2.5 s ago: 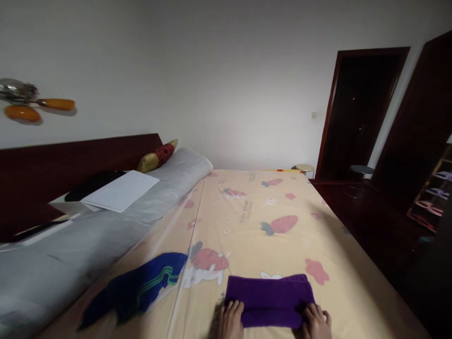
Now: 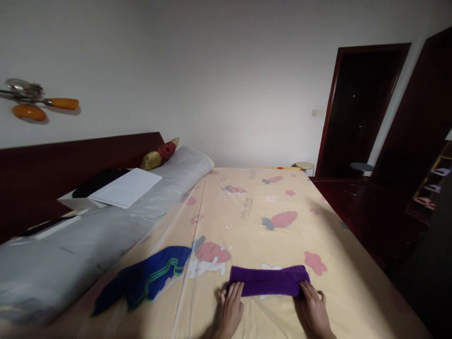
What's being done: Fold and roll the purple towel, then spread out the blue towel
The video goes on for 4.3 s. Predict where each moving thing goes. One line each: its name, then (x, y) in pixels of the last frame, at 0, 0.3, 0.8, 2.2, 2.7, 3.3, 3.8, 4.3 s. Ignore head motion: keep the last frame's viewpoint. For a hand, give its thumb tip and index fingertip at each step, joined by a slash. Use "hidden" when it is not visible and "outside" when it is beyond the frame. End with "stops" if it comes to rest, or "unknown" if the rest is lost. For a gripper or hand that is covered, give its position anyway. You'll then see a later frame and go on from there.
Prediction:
purple towel: (269, 282) (271, 286) (269, 285) (269, 281) (272, 276) (282, 313) (283, 291) (344, 289)
left hand: (235, 304)/(244, 284) (236, 293)/(243, 283) (260, 294)/(266, 276) (232, 292)/(239, 274) (231, 297)/(241, 279) unknown
right hand: (302, 299)/(298, 284) (307, 295)/(299, 284) (277, 297)/(272, 275) (302, 289)/(296, 275) (307, 272)/(297, 261) (282, 285)/(285, 280) (284, 277)/(288, 269) (354, 264)/(358, 258)

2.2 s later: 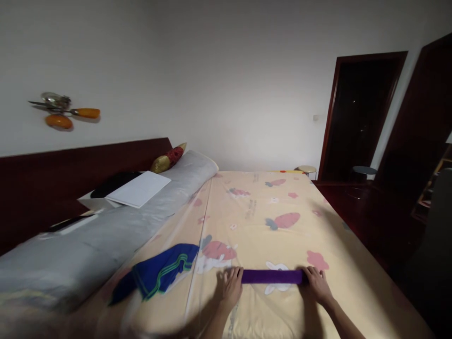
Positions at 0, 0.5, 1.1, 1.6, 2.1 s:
purple towel: (273, 277) (275, 270) (285, 289) (286, 282) (340, 273)
right hand: (304, 284)/(298, 271) (308, 265)/(299, 255) (285, 266)/(287, 262) (286, 262)/(290, 256) (348, 251)/(352, 247)

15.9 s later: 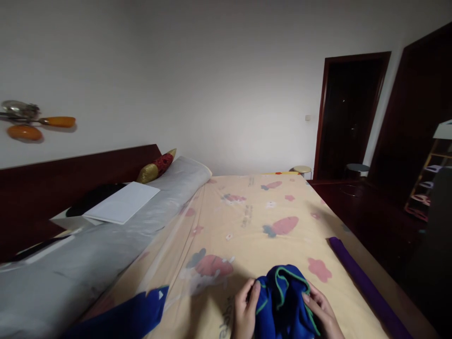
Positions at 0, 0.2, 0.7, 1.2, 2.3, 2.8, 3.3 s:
blue towel with green trim: (284, 303) (279, 298) (275, 309) (281, 316) (286, 325) (283, 317) (281, 309)
left hand: (258, 284)/(261, 290) (243, 280)/(244, 273) (276, 291)/(274, 304) (282, 299)/(278, 317) unknown
right hand: (305, 295)/(294, 278) (312, 283)/(305, 269) (281, 304)/(273, 300) (284, 307)/(283, 309) (399, 265)/(391, 254) unknown

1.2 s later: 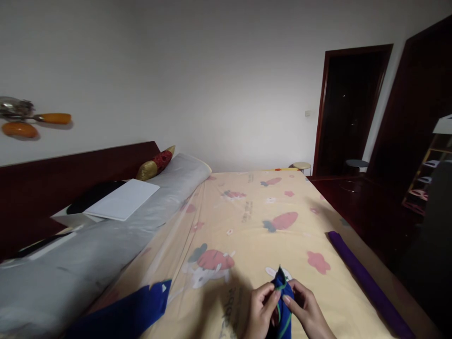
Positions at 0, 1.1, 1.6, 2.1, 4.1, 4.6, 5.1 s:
blue towel with green trim: (281, 306) (287, 316) (284, 308) (281, 301) (270, 278) (271, 282) (271, 282)
right hand: (284, 297)/(283, 299) (396, 256)/(388, 246) unknown

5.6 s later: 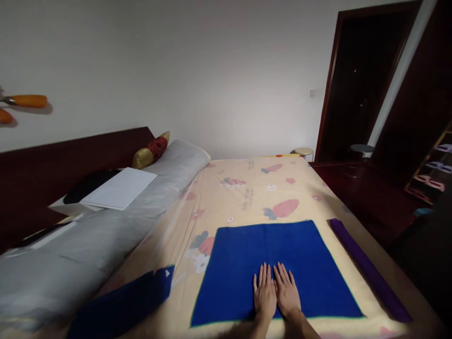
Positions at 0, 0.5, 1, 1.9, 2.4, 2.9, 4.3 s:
left hand: (272, 285)/(272, 266) (274, 282)/(271, 265) (212, 298)/(205, 285) (209, 301)/(204, 286) (253, 269)/(254, 253) (228, 265)/(225, 254) (244, 235)/(241, 227)
right hand: (273, 283)/(272, 267) (273, 282)/(274, 267) (334, 289)/(334, 272) (335, 292)/(338, 273) (282, 270)/(279, 254) (320, 259)/(322, 246) (291, 232)/(294, 223)

